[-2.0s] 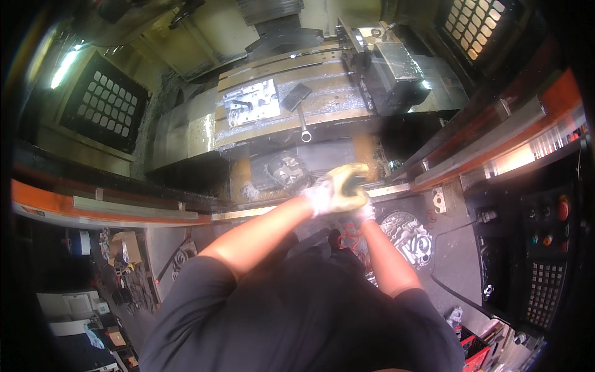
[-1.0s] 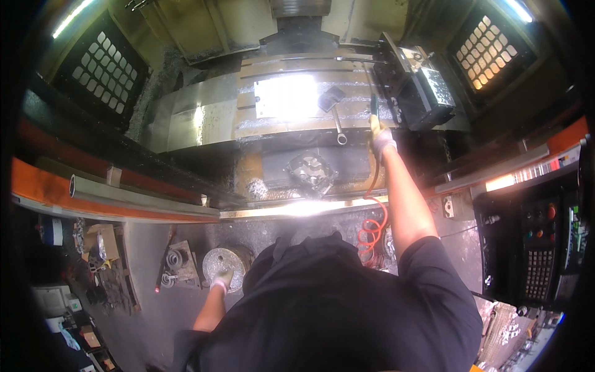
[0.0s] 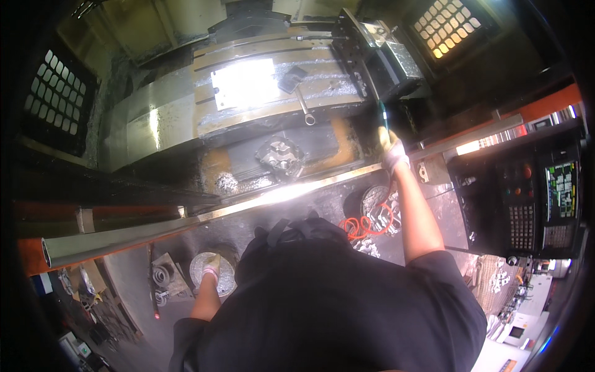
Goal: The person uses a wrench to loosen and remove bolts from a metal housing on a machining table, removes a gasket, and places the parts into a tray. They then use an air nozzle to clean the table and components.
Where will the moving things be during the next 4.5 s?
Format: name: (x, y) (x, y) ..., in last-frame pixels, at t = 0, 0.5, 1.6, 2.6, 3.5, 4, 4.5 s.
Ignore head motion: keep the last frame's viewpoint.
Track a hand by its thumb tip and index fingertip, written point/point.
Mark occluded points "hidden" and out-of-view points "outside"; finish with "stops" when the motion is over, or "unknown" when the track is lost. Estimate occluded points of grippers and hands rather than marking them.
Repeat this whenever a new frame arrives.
teal air blow gun with orange coiled hose: (383, 115) (365, 46) (363, 96) (337, 196) (357, 186) (327, 158) (308, 164)
left hand: (220, 253)/(219, 256) (231, 258)/(230, 259) (220, 262)/(223, 265) (250, 297)/(247, 299) (246, 287)/(244, 287) (242, 298)/(240, 299) (241, 298)/(239, 300)
right hand: (381, 128)/(382, 133) (365, 56)/(372, 65) (362, 104)/(361, 116) (342, 207)/(341, 202) (359, 197)/(358, 197) (328, 169)/(332, 179) (313, 172)/(318, 180)

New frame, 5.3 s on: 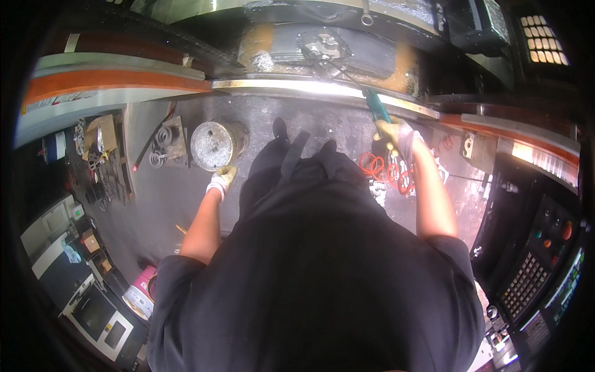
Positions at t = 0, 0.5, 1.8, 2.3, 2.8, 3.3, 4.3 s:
teal air blow gun with orange coiled hose: (375, 104) (446, 125) (478, 102) stops
cast aluminum housing: (324, 51) (324, 51) (320, 51) (322, 15) outside outside outside
left hand: (235, 170)/(233, 170) (241, 153)/(239, 153) (236, 123)/(242, 121) (290, 61)/(285, 55) outside outside outside
right hand: (377, 123)/(378, 125) (438, 154)/(430, 152) (346, 74)/(350, 74) (363, 42)/(356, 45) outside outside outside

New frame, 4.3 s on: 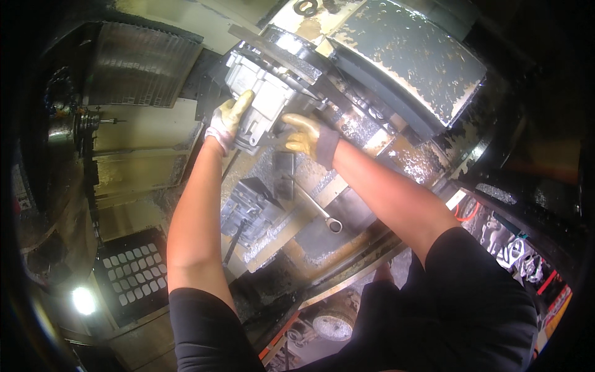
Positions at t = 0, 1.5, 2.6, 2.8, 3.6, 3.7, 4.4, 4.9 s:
dark rectangular clamp plate: (284, 175) (284, 175) (256, 185) (216, 158) (237, 136) (240, 135) (252, 122) (240, 131)
long clamping bolt with nut: (185, 196) (185, 196) (185, 196) (185, 196) hidden hidden (213, 161) (201, 173)
left hand: (249, 95)/(244, 103) (224, 104)/(220, 115) (262, 186)/(258, 182) (224, 162)/(217, 159) (250, 137)/(227, 127) (248, 136)/(229, 128) (234, 133)/(244, 136) (227, 123)/(229, 119)
right hand: (286, 117)/(277, 118) (384, 235)/(384, 224) (418, 227)/(418, 220) (417, 227)/(417, 221) (419, 222)/(420, 217) (419, 221)/(419, 215) (422, 212)/(422, 209) (425, 210)/(425, 207)

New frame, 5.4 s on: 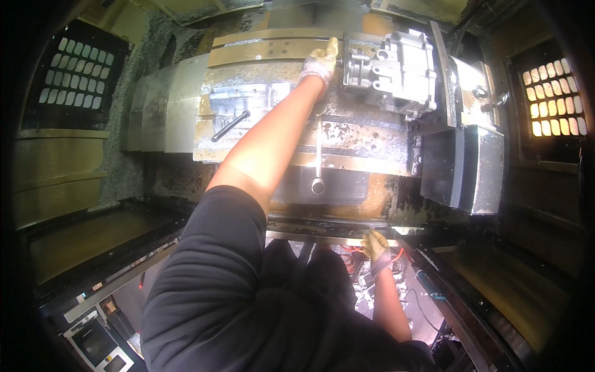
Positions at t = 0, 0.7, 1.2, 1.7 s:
steel ring wrench: (319, 152) (317, 149) (364, 99) (354, 111)
left hand: (334, 44)/(331, 52) (339, 58)/(338, 60) (268, 213)/(272, 213) (237, 234)/(241, 232)
right hand: (370, 233)/(370, 231) (306, 181)/(307, 170) (384, 125)/(391, 119) (351, 144)/(372, 142)

